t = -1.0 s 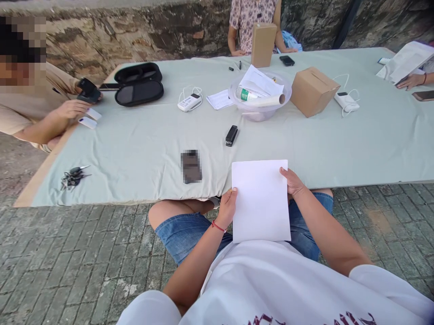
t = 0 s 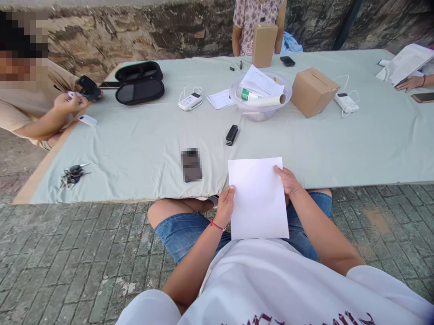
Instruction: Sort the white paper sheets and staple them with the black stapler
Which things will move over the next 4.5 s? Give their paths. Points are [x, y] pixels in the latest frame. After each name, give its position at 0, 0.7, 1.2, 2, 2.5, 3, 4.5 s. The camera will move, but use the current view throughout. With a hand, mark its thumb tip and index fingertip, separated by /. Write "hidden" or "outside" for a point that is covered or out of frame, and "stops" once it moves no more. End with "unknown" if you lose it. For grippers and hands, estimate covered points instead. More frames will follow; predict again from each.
stack of white paper sheets: [258, 199] [255, 151] [253, 149] [257, 185] [253, 181] [251, 183] [249, 183]
left hand: [234, 187]/[237, 194] [226, 155]/[230, 161] [225, 151]/[230, 156] [231, 160]/[232, 166] [237, 152]/[238, 157] [233, 155]/[237, 159] [233, 155]/[235, 159]
right hand: [275, 166]/[269, 172] [276, 142]/[269, 134] [274, 139]/[268, 132] [270, 174]/[265, 173] [253, 149]/[246, 147] [245, 152]/[238, 150] [236, 153]/[238, 154]

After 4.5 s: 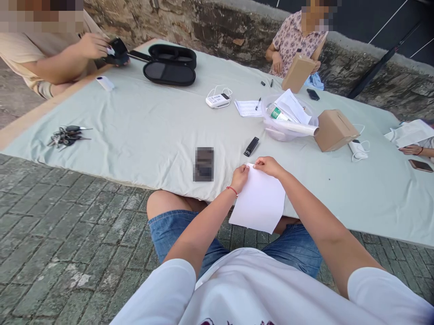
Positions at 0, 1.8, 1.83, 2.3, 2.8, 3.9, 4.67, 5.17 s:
right hand: [254, 166]/[254, 167] [284, 174]/[278, 173] [284, 173]/[278, 173] [284, 178]/[278, 178] [284, 179]/[279, 179] [287, 175]/[281, 180] [286, 174]/[283, 176] [285, 167]/[281, 171]

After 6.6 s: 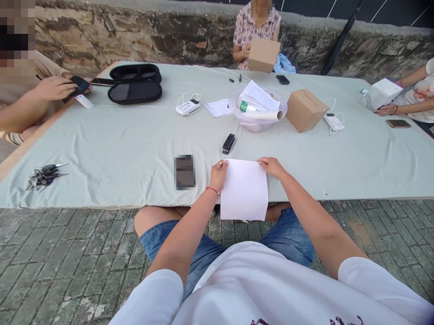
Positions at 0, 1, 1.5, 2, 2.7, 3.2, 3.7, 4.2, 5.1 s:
left hand: [227, 161]/[224, 169] [228, 158]/[224, 161] [235, 162]/[233, 167] [233, 165]/[230, 173] [224, 177]/[226, 182] [221, 175]/[222, 179] [219, 175]/[221, 179] [219, 176]/[221, 180] [221, 173]/[221, 175]
right hand: [260, 162]/[257, 162] [255, 160]/[255, 162] [226, 160]/[228, 163] [228, 159]/[231, 163] [248, 163]/[249, 168] [259, 162]/[253, 163] [256, 160]/[252, 164] [257, 161]/[255, 165] [252, 163]/[251, 165]

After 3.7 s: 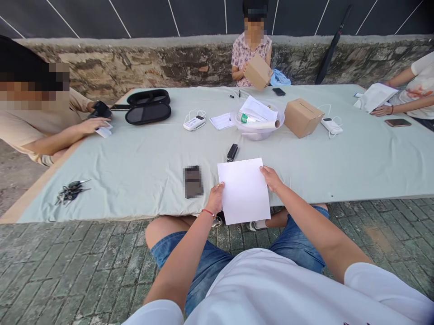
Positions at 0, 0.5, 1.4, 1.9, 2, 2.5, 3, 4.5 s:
left hand: [225, 182]/[227, 186] [225, 183]/[227, 187] [226, 180]/[227, 182] [225, 175]/[227, 176] [226, 173]/[228, 174] [228, 176]/[227, 177] [226, 176]/[222, 178] [224, 180]/[218, 179]
right hand: [259, 166]/[256, 169] [260, 166]/[258, 170] [256, 169]/[255, 171] [251, 161]/[251, 162] [252, 162]/[253, 163] [256, 162]/[256, 163] [265, 156]/[266, 154] [218, 146]/[219, 146]

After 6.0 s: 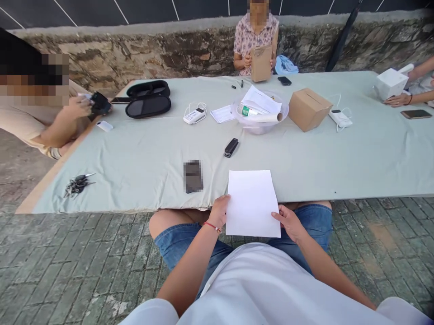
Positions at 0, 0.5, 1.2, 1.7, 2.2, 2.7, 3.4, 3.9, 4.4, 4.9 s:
stack of white paper sheets: [252, 203] [257, 205] [266, 200] [259, 198] [264, 197] [260, 197] [256, 198] [252, 201] [250, 206] [250, 206]
right hand: [275, 212]/[271, 211] [276, 214]/[273, 211] [288, 209]/[287, 205] [277, 204]/[276, 200] [289, 202]/[288, 198] [284, 199]/[285, 198] [276, 202]/[272, 203] [277, 199]/[277, 202] [273, 213]/[271, 213] [270, 208]/[264, 208]

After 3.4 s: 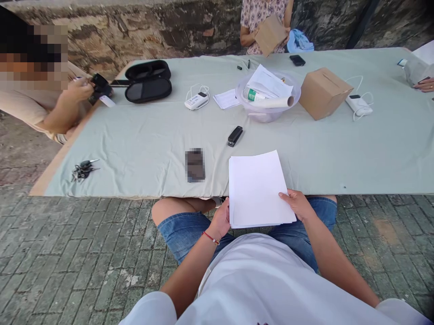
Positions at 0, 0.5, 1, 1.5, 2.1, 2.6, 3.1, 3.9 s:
stack of white paper sheets: [260, 190] [255, 192] [253, 197] [253, 197] [262, 163] [266, 156] [269, 153] [258, 201]
left hand: [230, 198]/[238, 199] [239, 207]/[239, 203] [235, 204]/[241, 205] [241, 209]/[242, 206] [239, 184]/[241, 177] [247, 164]/[247, 155] unknown
right hand: [280, 194]/[276, 195] [282, 192]/[281, 194] [276, 205]/[274, 205] [273, 200]/[267, 200] [273, 177]/[271, 168] [277, 163]/[274, 151] [276, 158]/[272, 147] [279, 196]/[273, 200]

